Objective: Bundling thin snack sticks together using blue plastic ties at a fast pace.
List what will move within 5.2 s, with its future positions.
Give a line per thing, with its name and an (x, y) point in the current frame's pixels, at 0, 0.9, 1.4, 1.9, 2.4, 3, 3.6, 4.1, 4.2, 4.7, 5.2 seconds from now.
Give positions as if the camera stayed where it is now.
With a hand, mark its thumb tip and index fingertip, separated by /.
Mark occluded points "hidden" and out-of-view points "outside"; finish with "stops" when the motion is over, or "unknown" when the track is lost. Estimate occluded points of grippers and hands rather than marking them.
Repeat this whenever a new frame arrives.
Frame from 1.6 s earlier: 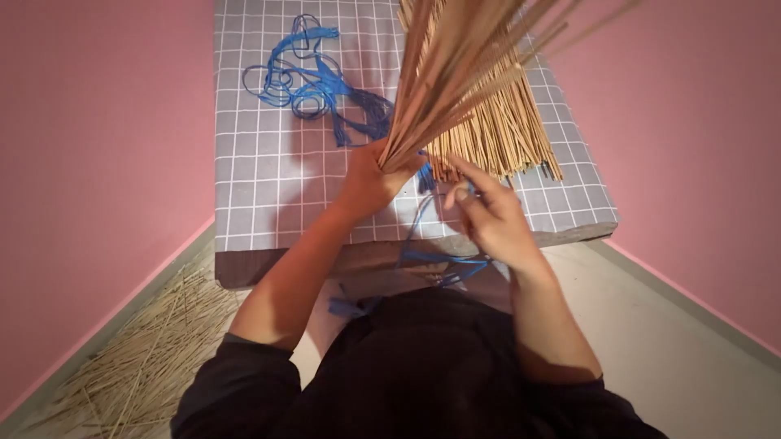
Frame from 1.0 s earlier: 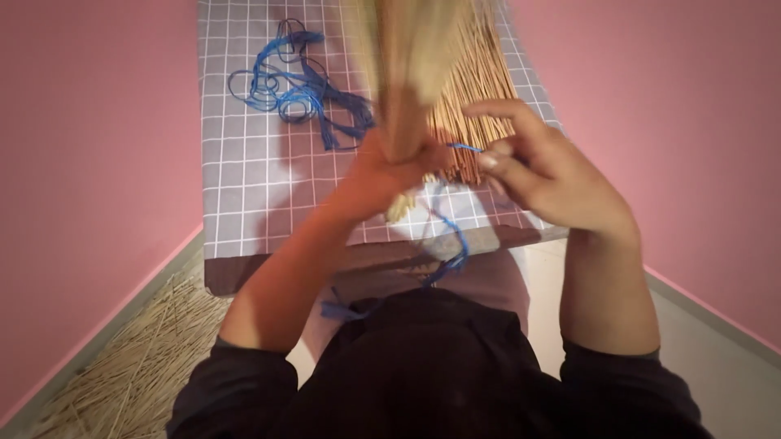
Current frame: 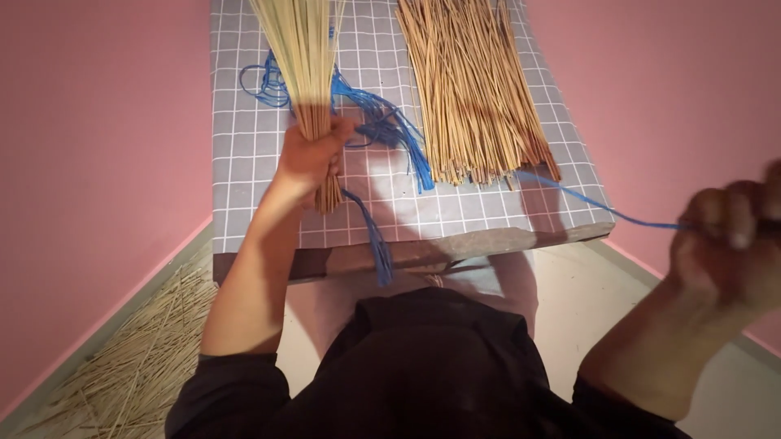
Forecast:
bundle of thin sticks: (305, 61) (329, 81) (353, 80) (274, 98) (276, 150) (341, 202) (252, 133) (261, 151) (264, 140) (265, 110) (274, 125)
blue plastic tie: (635, 221) (419, 234) (418, 231) (412, 228) (405, 224) (505, 134) (495, 132) (496, 132) (485, 108) (493, 171) (464, 136)
left hand: (345, 129)/(349, 125) (446, 152)/(454, 133) (461, 166)/(478, 147) (470, 217)/(476, 178) (414, 218)/(433, 209) (461, 216)/(493, 150) (461, 136)/(458, 132) (451, 168)/(442, 177) (443, 160)/(440, 159) (447, 156)/(436, 148) (452, 118)/(414, 122)
right hand: outside (423, 222)/(430, 207) (427, 228)/(437, 210) (440, 214)/(457, 185) (457, 227)/(457, 187) (509, 160)/(517, 140) (538, 192)/(533, 185) (500, 163)/(488, 160) (468, 176)/(457, 176) (590, 84)/(588, 78) (515, 195)/(504, 198)

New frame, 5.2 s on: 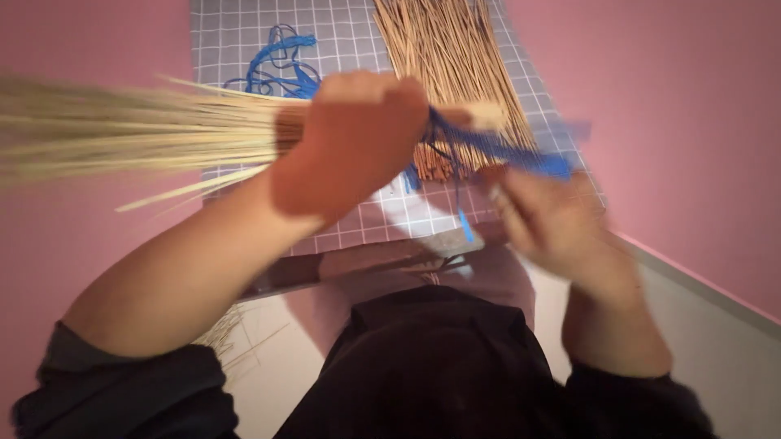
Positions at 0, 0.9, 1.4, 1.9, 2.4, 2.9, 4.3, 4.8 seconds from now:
bundle of thin sticks: (238, 130) (241, 155) (243, 157) (239, 151) (292, 186) (330, 216) (373, 235) (377, 232)
blue plastic tie: (439, 128) (473, 200) (437, 158) (427, 113) (486, 195) (423, 115) (393, 123) (395, 122)
left hand: (426, 111)/(386, 117) (448, 206)/(428, 194) (404, 163)/(402, 160) (394, 132)/(396, 135) (449, 213)/(435, 204) (428, 149)/(432, 115) (379, 128)/(381, 105) (380, 119)/(384, 111)
right hand: (496, 187)/(485, 190) (548, 101)/(546, 89) (495, 180)/(481, 175) (443, 221)/(431, 215) (484, 151)/(485, 154) (442, 156)/(452, 156) (408, 114)/(402, 99) (412, 113)/(406, 99)

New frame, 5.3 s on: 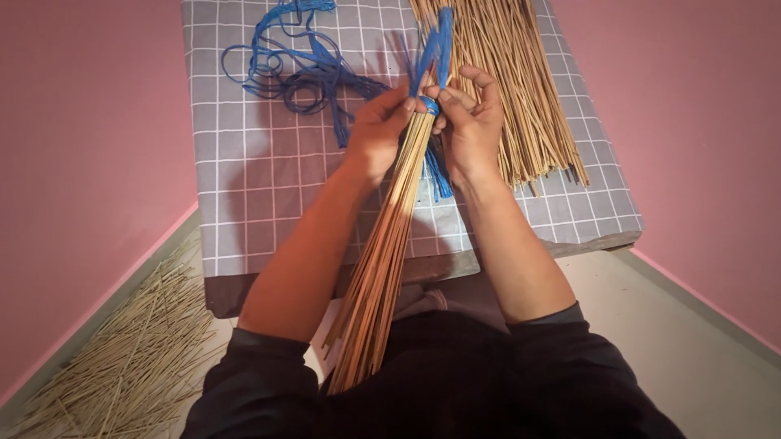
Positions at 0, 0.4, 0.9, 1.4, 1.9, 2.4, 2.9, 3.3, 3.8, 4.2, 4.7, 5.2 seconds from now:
blue plastic tie: (427, 104) (433, 101) (428, 105) (431, 110) (437, 117) (438, 122) (440, 121) (428, 120) (422, 116) stops
left hand: (410, 108)/(411, 80) (417, 111)/(419, 96) (419, 118)/(413, 99) (427, 117)/(427, 101) (432, 123)/(428, 108) (425, 131)/(440, 108) (434, 133)/(443, 109) (423, 119)/(422, 110) (412, 109)/(421, 119) (421, 106)/(418, 116) (421, 108)/(409, 110) (409, 105)/(403, 107)
right hand: (444, 96)/(461, 70) (441, 96)/(444, 89) (431, 115)/(450, 85) (437, 119)/(442, 74) (440, 102)/(437, 95) (445, 99)/(439, 97) (452, 113)/(447, 73) (444, 121)/(451, 77) (437, 125)/(432, 108) (425, 117)/(428, 112) (435, 114)/(431, 129) (438, 113)/(435, 105)

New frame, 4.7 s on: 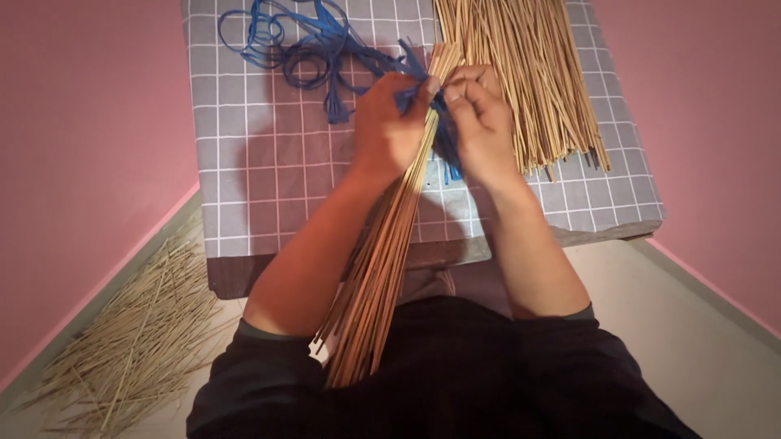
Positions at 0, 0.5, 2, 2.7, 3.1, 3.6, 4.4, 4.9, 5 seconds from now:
bundle of thin sticks: (395, 217) (390, 219) (389, 222) (385, 217) (394, 225) (628, 11) (370, 42) (296, 50) (327, 46)
blue plastic tie: (433, 98) (430, 98) (423, 100) (419, 96) (422, 105) (396, 135) (344, 195) (278, 155) (297, 138)
left hand: (431, 91)/(418, 93) (419, 88)/(412, 90) (417, 88)/(411, 98) (398, 79)/(385, 80) (415, 85)/(410, 88) (335, 69)/(365, 65) (377, 175)/(335, 120) (307, 178)/(278, 134) (317, 168)/(292, 118)
right hand: (446, 98)/(441, 113) (449, 96)/(446, 88) (435, 106)/(429, 91) (456, 109)/(443, 84) (423, 134)/(406, 129) (641, 106)/(670, 85) (504, 190)/(506, 144) (475, 209)/(483, 188) (478, 209)/(486, 188)

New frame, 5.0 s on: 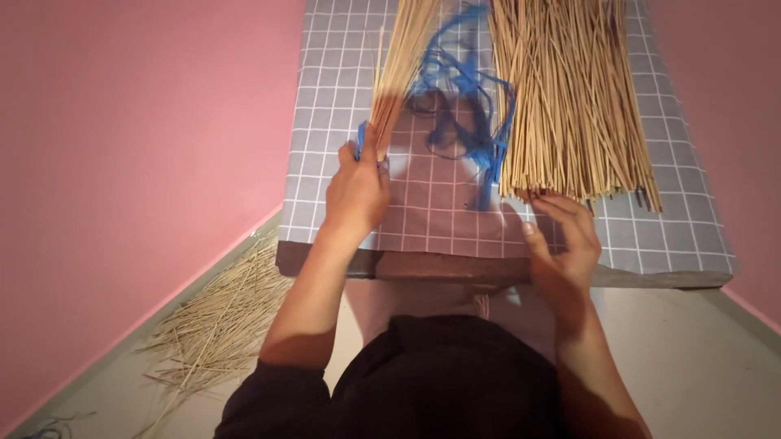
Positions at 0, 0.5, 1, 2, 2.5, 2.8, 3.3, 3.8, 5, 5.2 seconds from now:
bundle of thin sticks: (398, 71) (339, 77) (345, 84) stops
blue plastic tie: (362, 140) (327, 146) (339, 164) stops
tangle of blue plastic ties: (454, 88) (454, 88) (454, 88) (454, 88) (450, 66) (427, 62) (427, 69) (419, 59) (423, 72) (426, 70)
left hand: (379, 171)/(365, 129) (359, 167)/(334, 133) (406, 175)/(368, 116) (529, 249)/(535, 216) (474, 112)/(461, 87) (426, 93)/(430, 74) (472, 123)/(474, 115) (417, 93)/(416, 86) (471, 124)/(459, 106) (479, 122)/(466, 104)
right hand: (523, 221)/(532, 201) (526, 220)/(534, 205) (523, 221)/(530, 206) (516, 225)/(526, 209) (521, 226)/(528, 210) (523, 226)/(529, 210) (514, 221)/(520, 210) (515, 222)/(521, 210) (501, 135)/(529, 91) (529, 123)/(545, 74)

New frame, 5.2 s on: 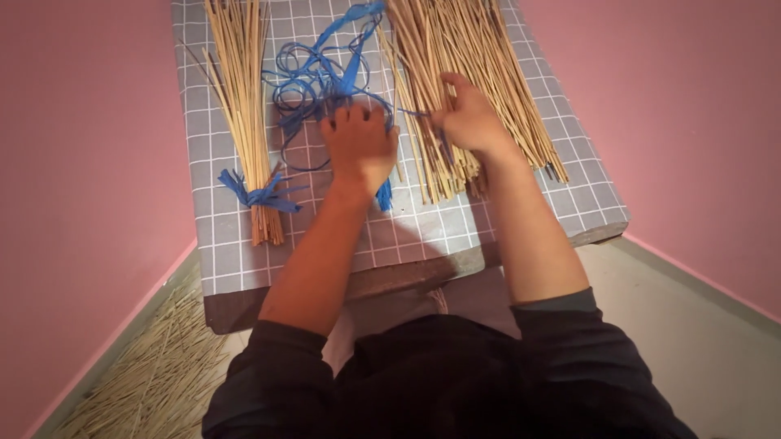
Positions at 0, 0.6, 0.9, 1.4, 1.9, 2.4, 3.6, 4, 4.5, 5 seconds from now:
tangle of blue plastic ties: (330, 85) (330, 85) (323, 81) (324, 82) (324, 83) (321, 85) (327, 82) (317, 79) (312, 90) (312, 90)
bundle of thin sticks: (430, 79) (415, 83) (414, 83) (415, 84) (416, 81) (413, 71) hidden (701, 31) (563, 68) (518, 99)
left hand: (394, 129)/(378, 114) (381, 134)/(373, 116) (369, 126)/(368, 100) (374, 118)/(365, 117) (364, 128)/(363, 112) (374, 136)/(372, 107) (364, 127)/(361, 122) (347, 120)/(343, 121) (420, 136)/(411, 100) (454, 201)/(457, 132)
right hand: (440, 124)/(443, 77) (412, 124)/(427, 90) (417, 120)/(429, 95) (400, 113)/(429, 90) (411, 130)/(436, 76) (411, 119)/(437, 80) unknown

